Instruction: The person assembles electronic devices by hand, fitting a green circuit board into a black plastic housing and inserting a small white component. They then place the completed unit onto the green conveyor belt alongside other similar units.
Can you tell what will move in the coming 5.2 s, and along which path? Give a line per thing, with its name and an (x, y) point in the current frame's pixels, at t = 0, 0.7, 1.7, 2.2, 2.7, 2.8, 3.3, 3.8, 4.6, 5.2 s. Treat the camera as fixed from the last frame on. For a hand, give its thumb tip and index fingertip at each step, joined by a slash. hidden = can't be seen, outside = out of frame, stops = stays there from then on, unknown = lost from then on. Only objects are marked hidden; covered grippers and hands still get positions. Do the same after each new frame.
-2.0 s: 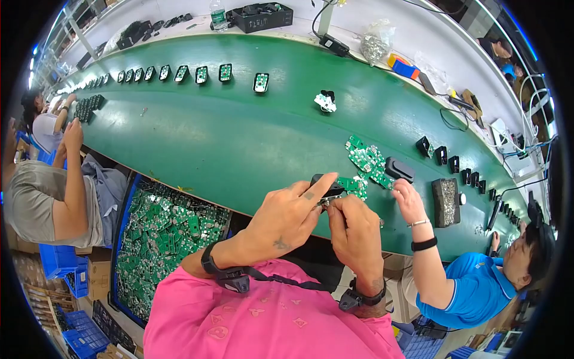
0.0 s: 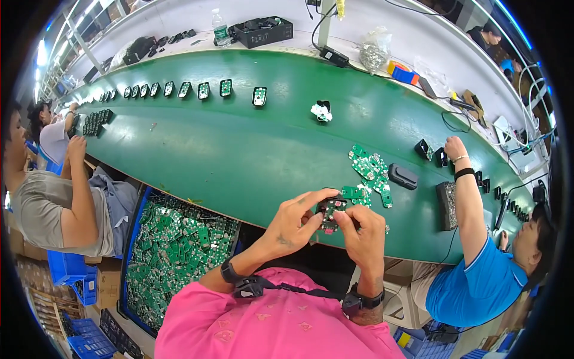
black housing with green circuit board: (331, 214) (329, 206) (278, 97) (265, 96) stops
black housing with green circuit board: (322, 111) (322, 111) (322, 111) (316, 111) (300, 177) (300, 192) (302, 222) (314, 211) (318, 212) (323, 210)
left hand: (317, 216)/(332, 193) (323, 202)/(326, 187) (276, 94)/(270, 88) (292, 132)/(289, 124) (304, 184)/(305, 163) (304, 198)/(311, 180) (311, 226)/(324, 205) (310, 218)/(319, 197) (322, 225)/(324, 201) (320, 230)/(322, 193)
right hand: (337, 213)/(346, 221) (334, 203)/(337, 194) (304, 179)/(314, 170) (314, 124)/(327, 122) (307, 202)/(319, 190) (322, 213)/(326, 197) (322, 231)/(316, 216) (333, 219)/(337, 219) (322, 224)/(323, 219) (332, 229)/(334, 228)

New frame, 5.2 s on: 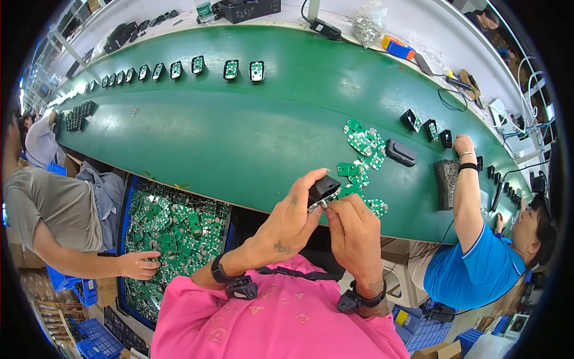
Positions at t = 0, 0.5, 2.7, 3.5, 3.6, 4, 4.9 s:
black housing with green circuit board: (323, 192) (326, 197) (332, 182) (309, 141) (292, 108) (272, 73) (269, 75)
left hand: (317, 211)/(318, 171) (315, 215)/(324, 178) (325, 177)/(330, 161) (298, 132)/(303, 122) (287, 103)/(292, 94) (269, 69)/(270, 61) (266, 72)/(271, 61)
right hand: (331, 210)/(332, 209) (327, 215)/(328, 214) (342, 179)/(343, 166) (309, 148)/(319, 136) (289, 166)/(303, 150) (275, 183)/(281, 174) (271, 183)/(277, 177)

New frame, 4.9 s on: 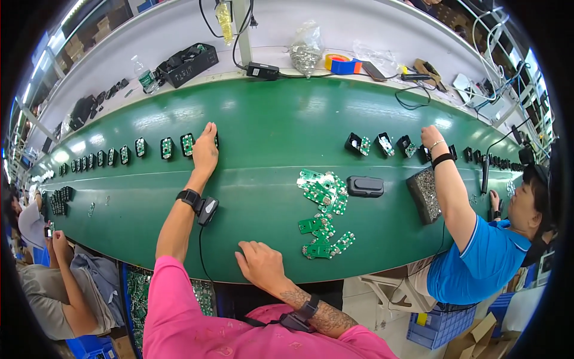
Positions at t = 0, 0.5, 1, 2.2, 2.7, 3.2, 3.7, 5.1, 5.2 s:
black housing with green circuit board: (214, 140) (188, 145) stops
black housing with green circuit board: (358, 144) (358, 144) (339, 151) (282, 257) (285, 261) (270, 269) (274, 275) (284, 279) (285, 281)
left hand: (211, 137)/(212, 124) (240, 167)/(235, 146) (281, 207)/(282, 192) (289, 263)/(291, 230) (295, 266)/(291, 236) (282, 274)/(275, 238) (284, 280)/(280, 243) (295, 281)/(287, 247) (294, 279)/(288, 246)
right hand: (238, 254)/(242, 247) (358, 154)/(365, 133) (345, 160)/(352, 153) (310, 246)/(313, 244) (294, 260)/(293, 255) (299, 270)/(301, 270) (299, 273)/(299, 272) (304, 266)/(305, 275) (298, 272)/(304, 277)

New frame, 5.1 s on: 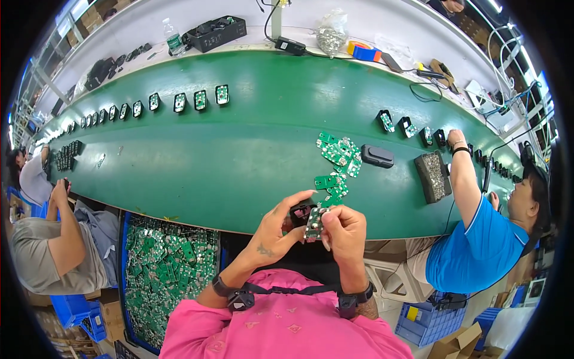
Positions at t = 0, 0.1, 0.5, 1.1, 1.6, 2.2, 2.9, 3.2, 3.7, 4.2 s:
black housing with green circuit board: (307, 216) (308, 219) (317, 213) (313, 210) (298, 185) (253, 117) (270, 128) (291, 162) (293, 172) (286, 166)
left hand: (311, 230)/(308, 194) (310, 228)/(309, 193) (302, 220)/(309, 185) (304, 210)/(308, 190) (288, 182)/(292, 165) (249, 115)/(253, 114) (261, 127)/(268, 119) (280, 165)/(288, 138) (281, 182)/(292, 151) (279, 168)/(287, 151)
right hand: (323, 213)/(322, 224) (316, 219)/(320, 227) (325, 213)/(326, 220) (319, 206)/(323, 201) (302, 179)/(301, 169) (266, 210)/(270, 202) (290, 181)/(287, 171) (294, 170)/(298, 145) (294, 185)/(296, 153) (295, 173)/(297, 155)

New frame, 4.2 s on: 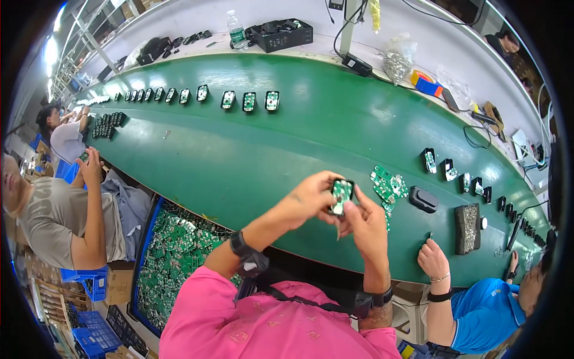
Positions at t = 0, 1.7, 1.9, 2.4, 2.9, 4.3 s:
black housing with green circuit board: (272, 101) (279, 111) (278, 114) (273, 98) hidden (258, 96)
black housing with green circuit board: (341, 196) (287, 100) stops
black housing with green circuit board: (429, 161) (429, 161) (429, 161) (429, 161) (429, 161) (379, 194)
left hand: (335, 196)/(345, 180) (277, 120)/(283, 103) (275, 120)/(285, 107) (271, 113)/(280, 87) (282, 115)/(281, 79) (379, 211)/(396, 178)

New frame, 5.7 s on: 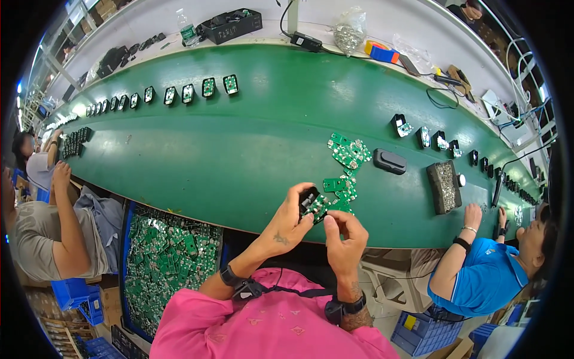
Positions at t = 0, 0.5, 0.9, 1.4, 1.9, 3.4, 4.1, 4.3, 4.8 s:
black housing with green circuit board: (312, 205) (313, 209) (311, 211) (317, 215) (314, 209) (321, 211) (324, 214) (321, 211) (312, 206)
left hand: (309, 214)/(307, 182) (313, 225)/(313, 191) (303, 227)/(313, 191) (301, 232)/(323, 194) (306, 229)/(319, 186) (304, 236)/(324, 197) (307, 238)/(328, 199) (307, 233)/(326, 197) (305, 207)/(312, 188)
right hand: (328, 217)/(327, 216) (325, 217)/(323, 213) (325, 224)/(327, 222) (325, 233)/(325, 231) (322, 228)/(321, 227) (325, 235)/(325, 232) (323, 239)/(324, 238) (323, 234)/(323, 232) (333, 222)/(331, 225)

